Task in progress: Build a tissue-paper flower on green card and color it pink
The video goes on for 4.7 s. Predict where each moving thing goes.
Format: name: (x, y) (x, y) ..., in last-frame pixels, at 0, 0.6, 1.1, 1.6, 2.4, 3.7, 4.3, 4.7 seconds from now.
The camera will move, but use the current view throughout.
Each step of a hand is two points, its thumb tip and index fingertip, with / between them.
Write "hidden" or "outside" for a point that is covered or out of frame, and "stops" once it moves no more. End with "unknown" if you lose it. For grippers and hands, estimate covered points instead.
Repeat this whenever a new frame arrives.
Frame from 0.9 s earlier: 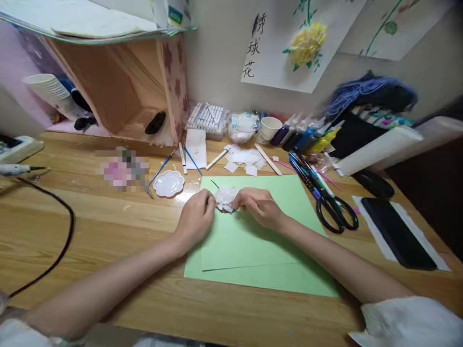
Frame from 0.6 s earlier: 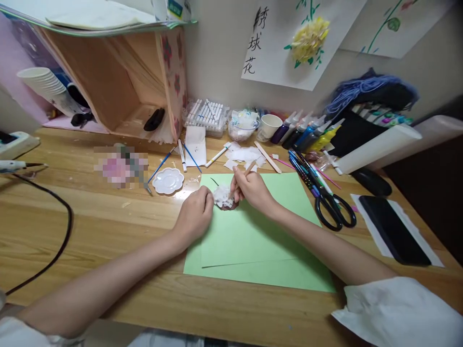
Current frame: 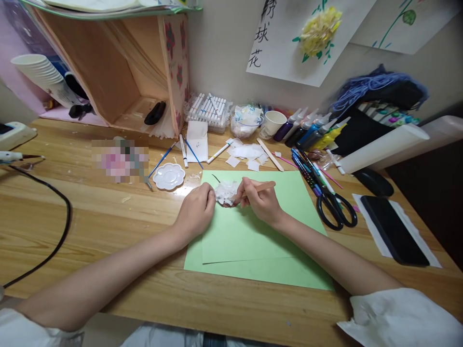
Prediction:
wooden craft stick: (258, 187) (248, 172) (277, 163) (256, 166) (286, 208) (248, 188) (265, 171) (256, 160)
white tissue square: hidden (253, 164) (253, 164) (233, 164) (238, 203) (237, 188) hidden hidden
left hand: (213, 191)/(213, 199) (213, 192)/(214, 200) (212, 191)/(213, 200) (208, 189)/(212, 194) (233, 203)/(231, 203) (209, 194)/(209, 192) (208, 194)/(210, 193) (205, 189)/(208, 187)
right hand: (242, 179)/(239, 200) (235, 164)/(232, 190) (260, 155)/(252, 158) (239, 165)/(242, 164) (282, 192)/(265, 209) (247, 177)/(247, 197) (258, 156)/(253, 179) (249, 158)/(247, 158)

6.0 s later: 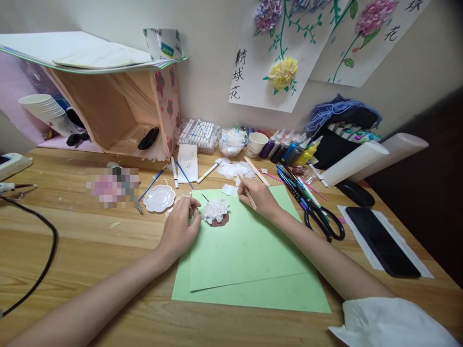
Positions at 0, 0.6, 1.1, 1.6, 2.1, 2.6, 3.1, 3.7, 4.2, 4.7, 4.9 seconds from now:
wooden craft stick: (247, 193) (258, 193) (281, 215) (292, 216) (286, 213) (257, 215) (257, 221) (248, 197) (245, 193) (271, 209) (275, 218)
white tissue square: (239, 182) (240, 193) (255, 211) (257, 208) (240, 231) (234, 221) (229, 217) hidden hidden hidden hidden
white tissue square: hidden hidden hidden hidden (264, 208) (263, 206) (262, 203) hidden hidden (258, 201) (257, 209)
left hand: (196, 211)/(199, 209) (196, 212)/(199, 210) (254, 214)/(250, 214) (255, 213)/(252, 218) (232, 237)/(232, 239) (227, 218)/(225, 222) (226, 213)/(222, 215) (195, 209)/(198, 204) (195, 208)/(197, 203) (194, 206)/(195, 195) (192, 205)/(196, 193)
right hand: (242, 195)/(241, 196) (243, 194)/(250, 193) (257, 211)/(270, 211) (266, 212)/(279, 213) (268, 208)/(276, 211) (239, 217)/(246, 215) (248, 213)/(242, 229) (237, 187)/(235, 209) (239, 175)/(239, 198) (264, 206)/(263, 206) (263, 214)/(265, 214)

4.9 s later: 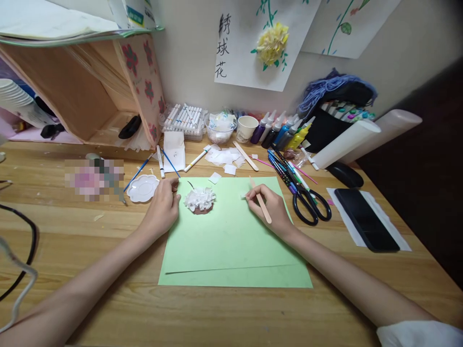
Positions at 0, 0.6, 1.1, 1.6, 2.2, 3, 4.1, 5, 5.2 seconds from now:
wooden craft stick: (261, 203) (231, 211) (245, 208) (239, 205) (223, 180) (223, 182) (229, 180) (223, 182) (223, 183)
white tissue square: (244, 195) (213, 205) (216, 204) (212, 203) (207, 196) hidden hidden hidden hidden
left hand: (178, 194)/(182, 182) (214, 203)/(212, 214) (209, 209)/(204, 214) (216, 225)/(208, 233) (216, 239)/(211, 245) (216, 239)/(211, 245) (214, 238)/(209, 246) (212, 230)/(205, 243) (200, 209)/(192, 224)
right hand: (250, 200)/(252, 199) (219, 209)/(220, 214) (241, 198)/(232, 216) (227, 199)/(223, 213) (206, 174)/(215, 197) (206, 176)/(216, 199) (218, 179)/(219, 179) (216, 181)/(217, 182) (215, 182)/(216, 181)

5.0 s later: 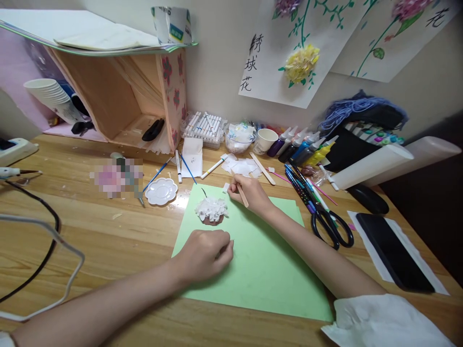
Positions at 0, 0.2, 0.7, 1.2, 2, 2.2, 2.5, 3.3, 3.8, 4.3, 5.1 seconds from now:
wooden craft stick: (241, 193) (241, 193) (246, 200) (248, 198) (251, 186) (242, 193) (236, 218) (247, 237) (232, 234) (232, 229) (232, 227)
white tissue square: (226, 187) (226, 188) (222, 186) (218, 189) (204, 194) (207, 212) (209, 237) (211, 248) (206, 238) (204, 220) (206, 218)
left hand: (229, 243)/(221, 255) (219, 219)/(210, 234) (223, 191)/(220, 194) (214, 192)/(215, 193) (198, 189)/(199, 195) (200, 203)/(203, 207) (202, 231)/(204, 230) (206, 240)/(202, 236) (201, 234)/(198, 236) (200, 216)/(197, 220) (200, 218)/(196, 221)
right hand: (233, 191)/(235, 192) (232, 191)/(234, 191) (228, 192)/(237, 194) (226, 194)/(237, 191) (237, 181)/(242, 180) (223, 205)/(231, 197) (212, 226)/(226, 221) (236, 220)/(230, 241) (218, 224)/(218, 239) (216, 221)/(217, 232) (214, 219)/(215, 231)

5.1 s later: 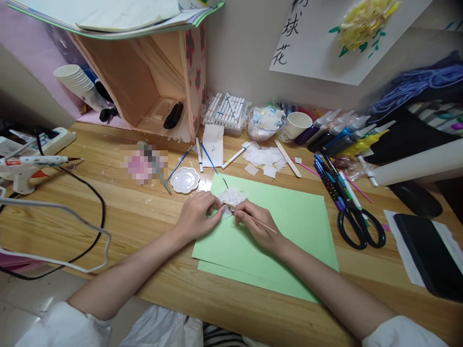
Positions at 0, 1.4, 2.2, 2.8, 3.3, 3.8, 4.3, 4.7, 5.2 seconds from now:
wooden craft stick: (255, 220) (255, 198) (249, 203) (266, 183) (266, 207) (280, 214) (263, 212) (253, 197) (256, 189)
white tissue square: (229, 209) (231, 199) hidden hidden hidden hidden hidden hidden hidden
white tissue square: (251, 169) (251, 169) (251, 169) (250, 170) (236, 203) (233, 204) (233, 200) (231, 198) hidden
left hand: (222, 207)/(218, 210) (215, 197)/(214, 204) (216, 197)/(214, 204) (214, 196)/(214, 203) (227, 211)/(228, 202) (228, 207)/(226, 211) (227, 203)/(225, 204) (216, 196)/(219, 197) (214, 197)/(218, 196)
right hand: (237, 211)/(237, 221) (237, 185)/(237, 205) (234, 193)/(235, 213) (256, 177)/(257, 177) (246, 208)/(249, 206) (260, 197)/(246, 204) (246, 200)/(241, 218) (237, 187)/(239, 210) (241, 178)/(241, 204)

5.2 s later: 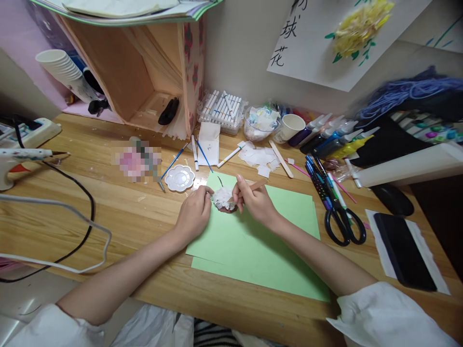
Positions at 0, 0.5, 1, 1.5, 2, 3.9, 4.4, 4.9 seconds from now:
wooden craft stick: (251, 188) (267, 190) (275, 185) (280, 184) (282, 182) (290, 190) (283, 198) (271, 215)
white tissue square: (263, 171) (263, 171) (263, 171) (266, 169) (266, 168) (266, 180) (261, 192) (247, 205)
left hand: (209, 195)/(213, 195) (208, 195)/(213, 195) (207, 195)/(209, 194) (229, 200)/(235, 200) (239, 196)/(244, 197) unknown
right hand: (237, 177)/(236, 203) (257, 173)/(247, 195) (269, 178)/(267, 182) (273, 179)/(272, 180) (275, 177)/(275, 178) (273, 186)/(280, 186) (266, 196)/(273, 195) (254, 213)/(259, 212)

